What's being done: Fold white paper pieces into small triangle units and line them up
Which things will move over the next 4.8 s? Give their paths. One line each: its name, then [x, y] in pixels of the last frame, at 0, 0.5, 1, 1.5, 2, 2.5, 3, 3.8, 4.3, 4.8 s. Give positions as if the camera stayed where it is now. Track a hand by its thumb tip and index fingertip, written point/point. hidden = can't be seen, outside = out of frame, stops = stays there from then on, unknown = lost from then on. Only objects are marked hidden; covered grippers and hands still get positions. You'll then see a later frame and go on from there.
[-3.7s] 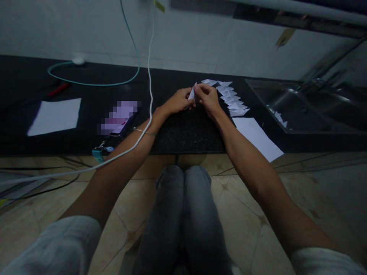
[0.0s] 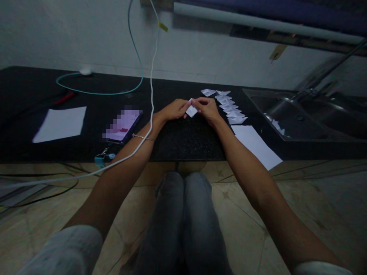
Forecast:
small folded white paper: [192, 109] [190, 103] [189, 97] [191, 98] [191, 102] [190, 102] [190, 103] [191, 98] [190, 102] [190, 102]
left hand: [194, 103]/[190, 115] [190, 96]/[182, 110] [188, 94]/[187, 88] [189, 95]/[187, 100] [187, 99]/[189, 95] [190, 100]/[189, 106] [191, 100]/[187, 108] [188, 103]/[189, 96] [186, 101]/[188, 99] [185, 98]/[187, 98]
right hand: [191, 99]/[192, 104] [194, 97]/[191, 97] [195, 97]/[194, 95] [196, 96]/[195, 97] [195, 98]/[196, 96] [193, 100]/[196, 99] [192, 101]/[195, 103] [195, 98]/[197, 96] stops

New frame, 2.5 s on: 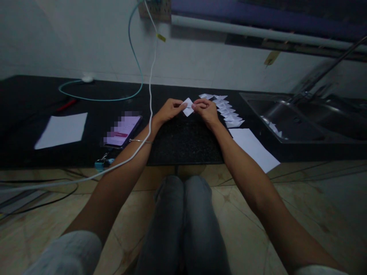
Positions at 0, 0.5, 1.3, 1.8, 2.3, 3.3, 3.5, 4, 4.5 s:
left hand: [188, 105]/[187, 111] [189, 105]/[185, 112] [186, 108]/[187, 101] [184, 106]/[186, 103] [183, 103]/[186, 103] [192, 111]/[188, 120] [191, 108]/[190, 119] stops
right hand: [191, 105]/[194, 104] [190, 105]/[193, 107] [193, 103]/[195, 100] [192, 104]/[191, 101] [192, 104]/[193, 102] [189, 106]/[188, 110] [189, 106]/[188, 111] [190, 104]/[192, 109] [192, 104]/[193, 109]

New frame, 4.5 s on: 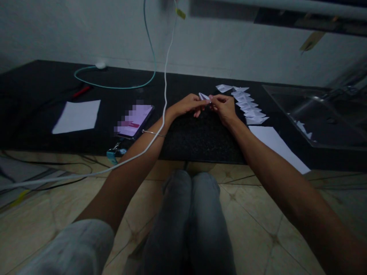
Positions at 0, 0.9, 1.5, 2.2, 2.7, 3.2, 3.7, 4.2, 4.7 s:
left hand: [211, 100]/[204, 111] [212, 91]/[207, 108] [210, 88]/[204, 108] [211, 97]/[203, 102] [210, 90]/[206, 103] [214, 97]/[207, 104] [212, 92]/[205, 105] [210, 92]/[206, 100] [210, 98]/[208, 97]
right hand: [209, 95]/[209, 101] [204, 102]/[207, 95] unknown

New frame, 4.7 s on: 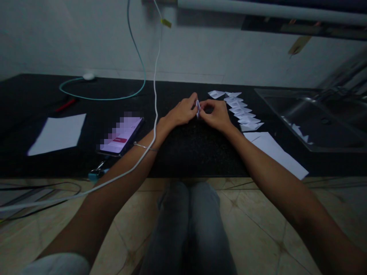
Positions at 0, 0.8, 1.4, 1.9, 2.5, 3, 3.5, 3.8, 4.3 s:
small folded white paper: [198, 108] [198, 101] [205, 101] [203, 102] [195, 106] [195, 107] [205, 101] [204, 101] [200, 103]
left hand: [202, 107]/[200, 106] [199, 107]/[202, 102] [206, 97]/[205, 114] [206, 98]/[202, 118] [202, 102]/[197, 118] [197, 95]/[200, 116] [202, 97]/[199, 117] [203, 109]/[198, 115] [196, 108]/[197, 114]
right hand: [196, 110]/[199, 111] [200, 105]/[199, 102] [204, 102]/[204, 103] [201, 107]/[201, 107] [197, 111]/[196, 109] [200, 103]/[200, 110] [198, 108]/[200, 107] [198, 107]/[202, 107] [197, 108]/[201, 109]

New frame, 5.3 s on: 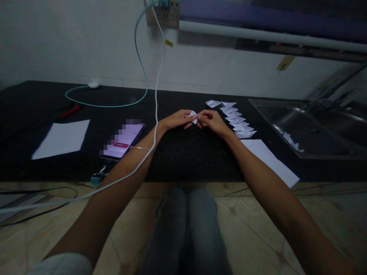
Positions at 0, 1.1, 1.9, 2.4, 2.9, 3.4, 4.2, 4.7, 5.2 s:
small folded white paper: [193, 117] [197, 115] [196, 114] [198, 114] [197, 116] [195, 118] [198, 110] [194, 106] [196, 107]
left hand: [201, 115]/[197, 124] [200, 117]/[198, 127] [198, 115]/[192, 127] [199, 110]/[197, 123] [199, 118]/[196, 123] [199, 115]/[199, 125] [196, 103]/[194, 115] [200, 104]/[198, 116] [200, 100]/[197, 119]
right hand: [196, 116]/[197, 120] [199, 107]/[199, 117] [194, 115]/[195, 114] [199, 116]/[195, 110] [197, 119]/[194, 110] [197, 116]/[197, 118] [203, 105]/[201, 113] stops

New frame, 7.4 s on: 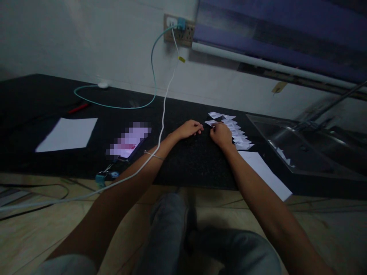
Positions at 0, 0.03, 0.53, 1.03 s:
right hand: [214, 129]/[212, 126] [213, 129]/[212, 126] [212, 127]/[214, 122] [223, 122]/[223, 117]

